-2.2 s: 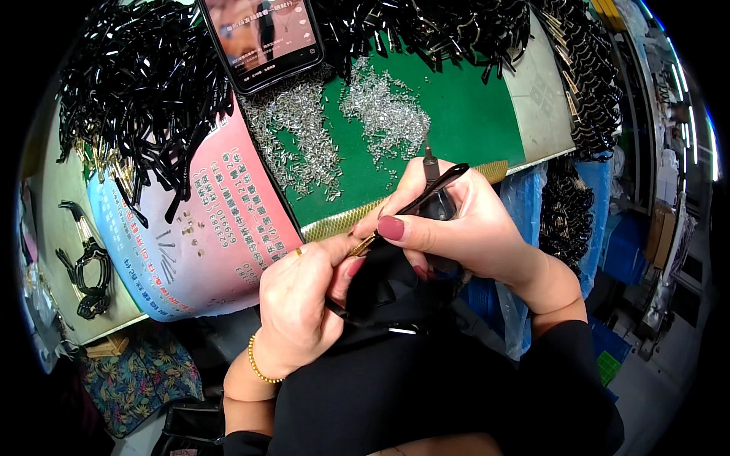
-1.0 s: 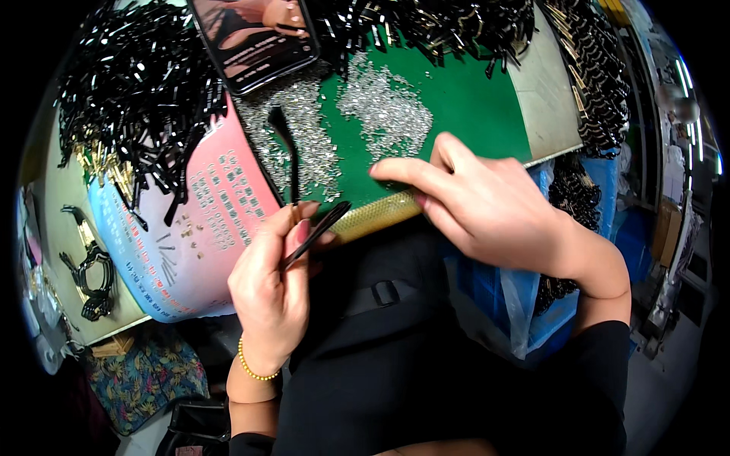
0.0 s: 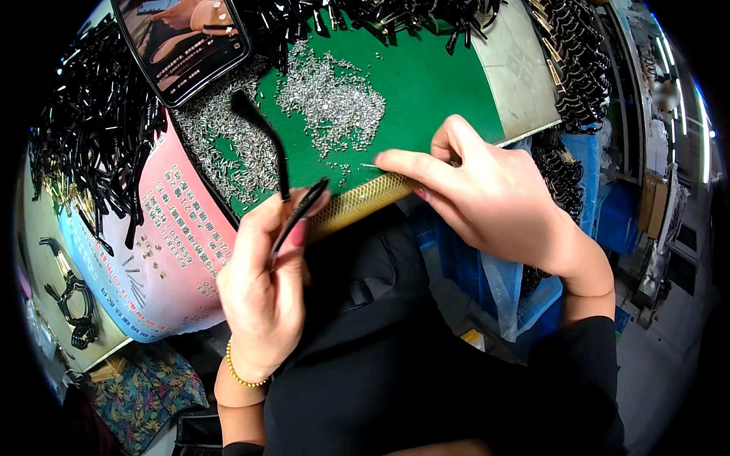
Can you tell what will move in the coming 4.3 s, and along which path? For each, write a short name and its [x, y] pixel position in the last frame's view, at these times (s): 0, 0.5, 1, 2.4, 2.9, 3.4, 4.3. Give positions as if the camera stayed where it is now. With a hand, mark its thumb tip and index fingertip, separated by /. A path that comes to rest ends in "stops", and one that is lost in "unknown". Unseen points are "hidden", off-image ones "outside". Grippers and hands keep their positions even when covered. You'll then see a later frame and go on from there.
corded electric screwdriver: hidden hidden [356, 240] [324, 259] [385, 179] [380, 182] [313, 213]
black eyeglass frame front: hidden hidden hidden [246, 275] [247, 273] [257, 287] [243, 306]
black and gold temple arm: [279, 157] [310, 143] [240, 170] [96, 303] [170, 135] [189, 182] [131, 202]
black and gold temple arm: [293, 219] [317, 199] [255, 227] [123, 339] [201, 207] [236, 239] [171, 209]
left hand: [286, 230]/[287, 193] [318, 220]/[325, 186] [257, 251]/[254, 211] [114, 297]/[95, 264] [187, 213]/[184, 171] [222, 236]/[229, 212] [181, 224]/[180, 210]
right hand: [434, 189]/[401, 162] [429, 185]/[381, 165] [333, 252]/[289, 207] [239, 300]/[235, 272] [376, 200]/[330, 177] [387, 203]/[324, 191] [333, 231]/[249, 232]

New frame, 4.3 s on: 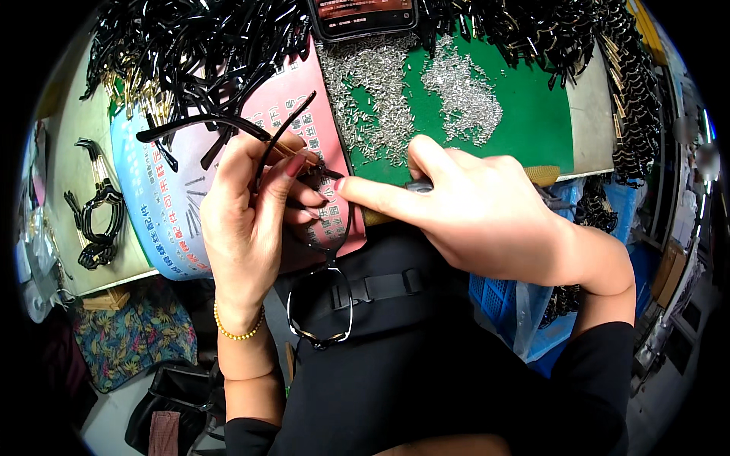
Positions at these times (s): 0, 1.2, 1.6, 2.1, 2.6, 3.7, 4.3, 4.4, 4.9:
corded electric screwdriver: [424, 187] [409, 180] [407, 178] [522, 170] [483, 180] [531, 201] [522, 193] stops
black eyeglass frame front: [326, 260] [335, 259] [335, 257] [338, 257] [301, 165] [290, 134] [292, 132] stops
black and gold temple arm: [226, 120] [258, 126] [261, 105] [266, 98] [174, 42] [144, 37] [152, 33] [151, 33] [152, 25]
black and gold temple arm: [275, 139] [311, 140] [308, 133] [309, 127] [135, 191] [260, 305] [270, 297] [272, 288] [287, 269]
left hand: [283, 158]/[284, 144] [298, 171]/[302, 164] [303, 168]/[309, 151] [298, 165]/[306, 142] [126, 207]/[163, 138] [312, 240]/[295, 241] [310, 234]/[300, 230] [307, 234]/[298, 229] [300, 231]/[291, 223]
right hand: [432, 209]/[358, 187] [411, 192]/[347, 173] [399, 187]/[347, 164] [379, 188]/[358, 145] [474, 195]/[431, 171] [416, 220]/[344, 205] [412, 223]/[341, 211] [409, 224]/[339, 210] [404, 223]/[339, 202]

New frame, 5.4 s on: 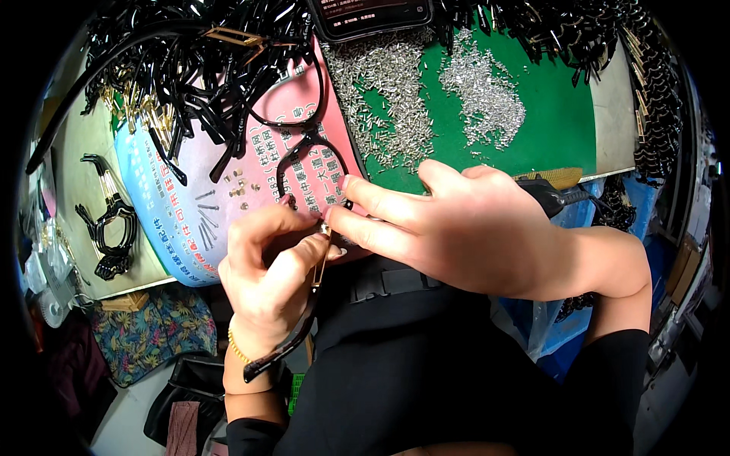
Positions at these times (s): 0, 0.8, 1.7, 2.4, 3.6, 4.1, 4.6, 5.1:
corded electric screwdriver: [538, 196] [497, 204] [640, 78] [619, 72] [632, 148] [605, 157] [584, 192] [572, 177]
black eyeglass frame front: hidden hidden hidden hidden hidden [560, 64] [571, 122] [562, 118]
left hand: [327, 240]/[317, 238] [167, 255]/[155, 248] unknown
right hand: [400, 221]/[356, 204] [465, 196]/[443, 182] unknown

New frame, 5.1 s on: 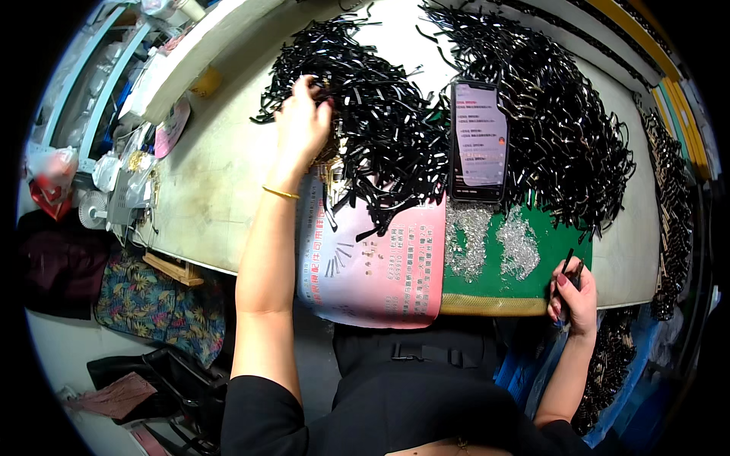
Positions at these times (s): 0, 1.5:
left hand: [329, 104]/[314, 79] [299, 146]/[301, 135]

